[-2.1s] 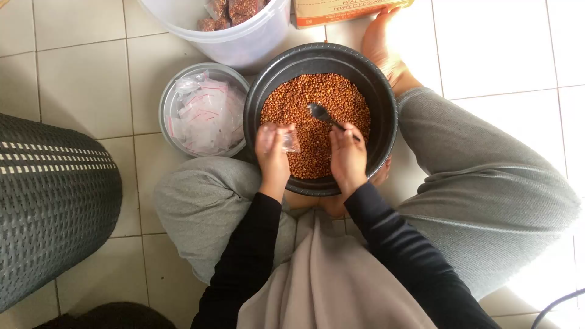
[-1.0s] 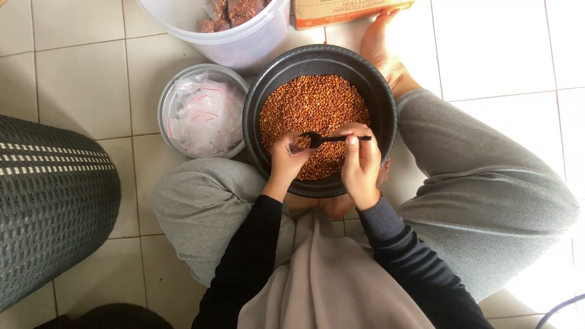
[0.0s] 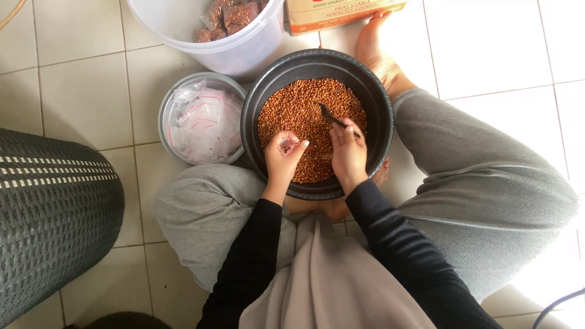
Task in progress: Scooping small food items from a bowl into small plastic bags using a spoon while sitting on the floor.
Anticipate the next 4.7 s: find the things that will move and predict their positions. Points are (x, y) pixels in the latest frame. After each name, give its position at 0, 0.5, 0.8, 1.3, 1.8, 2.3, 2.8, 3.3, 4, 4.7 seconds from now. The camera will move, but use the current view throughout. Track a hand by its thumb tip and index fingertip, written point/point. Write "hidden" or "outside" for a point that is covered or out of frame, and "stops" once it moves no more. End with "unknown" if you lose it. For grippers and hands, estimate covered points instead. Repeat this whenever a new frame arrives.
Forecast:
small black plastic spoon: (335, 120) (326, 132) (319, 143) (328, 125) (327, 125) (314, 133) (327, 126) (329, 126) (333, 128) (328, 133)
small clear zip bag: (288, 146) (288, 145) (292, 146) (292, 146) (295, 147) (305, 150) (298, 149) (294, 148) (302, 148) (291, 146)
left hand: (308, 142)/(296, 141) (305, 141)/(295, 140) (306, 141)/(296, 137) (310, 142)/(299, 138) (314, 146)/(304, 141) (320, 153)/(312, 147) (315, 149)/(309, 145) (313, 147)/(304, 143) (318, 150)/(312, 142) (311, 145)/(300, 140)
right hand: (351, 126)/(344, 121) (355, 125)/(343, 125) (336, 138)/(324, 137) (360, 128)/(346, 122) (347, 130)/(341, 124) (330, 135)/(325, 129) (354, 125)/(345, 121) (348, 135)/(340, 133) (356, 129)/(351, 125) (353, 138)/(343, 136)

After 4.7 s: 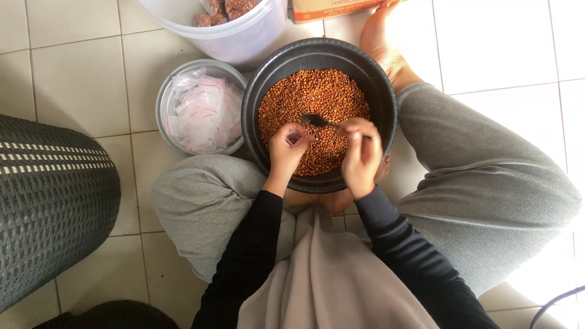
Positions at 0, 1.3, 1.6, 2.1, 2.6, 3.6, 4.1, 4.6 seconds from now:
small black plastic spoon: (333, 125) (329, 133) (355, 113) (337, 127) (322, 137) (341, 124) (356, 119) (339, 126)
right hand: (358, 131)/(348, 129) (350, 137)/(340, 135) (381, 118)/(374, 113) (359, 127)/(355, 123) (340, 143)/(329, 141) (368, 123)/(362, 120) (377, 120)/(372, 117) (364, 123)/(360, 118)

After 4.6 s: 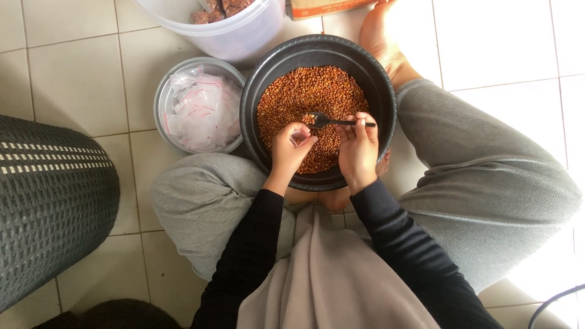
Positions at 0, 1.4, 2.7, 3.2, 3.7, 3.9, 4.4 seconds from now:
small black plastic spoon: (338, 122) (344, 117) (334, 117) (340, 118) (352, 114) (346, 116) (336, 126)
right hand: (364, 120)/(359, 114) (370, 113)/(364, 109) (356, 112)/(352, 109) (361, 114)/(356, 112) (373, 114)/(370, 111) (371, 115)/(368, 110) (357, 125)/(348, 123)

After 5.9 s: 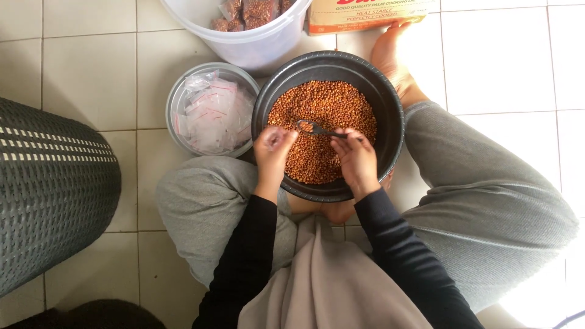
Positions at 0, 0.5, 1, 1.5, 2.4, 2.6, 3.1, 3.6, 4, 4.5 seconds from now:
small black plastic spoon: (331, 133) (339, 138) (355, 131) (349, 141) (336, 141) (359, 141) (327, 157) (340, 154) (347, 142) (355, 126)
small clear zip bag: (274, 140) (299, 146) (295, 145) (296, 146) (301, 149) (289, 143) (274, 139) (268, 139) (254, 137) (264, 139)
left hand: (296, 133)/(286, 135) (317, 144)/(308, 138) (316, 145)/(307, 141) (317, 145)/(306, 144) (318, 148)/(312, 147) (312, 141)/(303, 140) (295, 131)/(283, 134) (289, 128)/(278, 133) (273, 124)/(261, 130) (284, 127)/(273, 131)
right hand: (353, 134)/(348, 130) (360, 135)/(359, 124) (376, 123)/(373, 115) (364, 124)/(359, 124) (357, 143)/(351, 140) (368, 120)/(364, 116) (336, 145)/(340, 139) (344, 140)/(342, 139) (298, 156)/(299, 154) (376, 120)/(368, 121)

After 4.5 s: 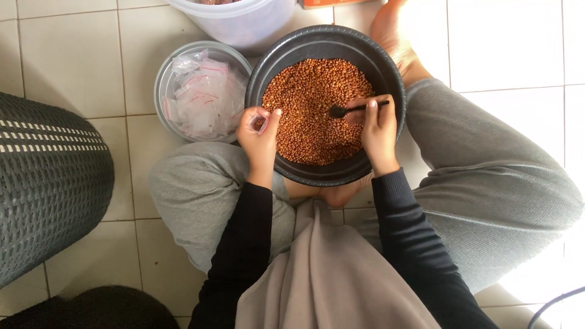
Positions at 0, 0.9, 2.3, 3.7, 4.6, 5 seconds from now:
small black plastic spoon: (355, 108) (364, 103) (367, 98) (358, 104) (368, 104) (348, 113)
small clear zip bag: (259, 123) (288, 129) (301, 133) (300, 134) (305, 135) (311, 137)
left hand: (280, 110)/(269, 115) (308, 123)/(297, 125) (320, 136)/(311, 131) (320, 136)/(312, 131) (324, 140)/(315, 134) (326, 145)/(320, 136)
right hand: (377, 101)/(369, 102) (401, 99)/(384, 101) (389, 103)/(384, 93) (383, 104)/(372, 103) (392, 102)/(378, 100) (380, 104)/(367, 106)

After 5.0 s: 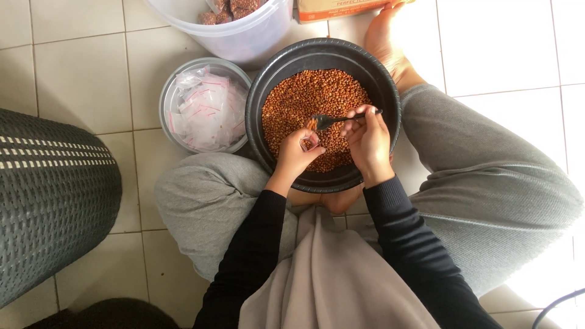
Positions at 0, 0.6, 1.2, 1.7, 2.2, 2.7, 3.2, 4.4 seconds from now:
small black plastic spoon: (343, 119) (335, 120) (351, 118) (341, 128) (350, 129) (346, 129) (347, 126) (321, 128)
left hand: (324, 150)/(317, 142) (321, 146)/(315, 139) (322, 150)/(318, 137) (320, 145)/(309, 131) (320, 147)/(311, 134) (320, 147)/(313, 137) (315, 146)/(306, 122) (297, 153)/(300, 149)
right hand: (374, 108)/(361, 111) (357, 124)/(337, 124) (381, 113)/(368, 115) (362, 116)/(346, 121) (385, 114)/(365, 117) (380, 111)/(360, 115) (380, 111)/(360, 115) (311, 149)/(308, 147)

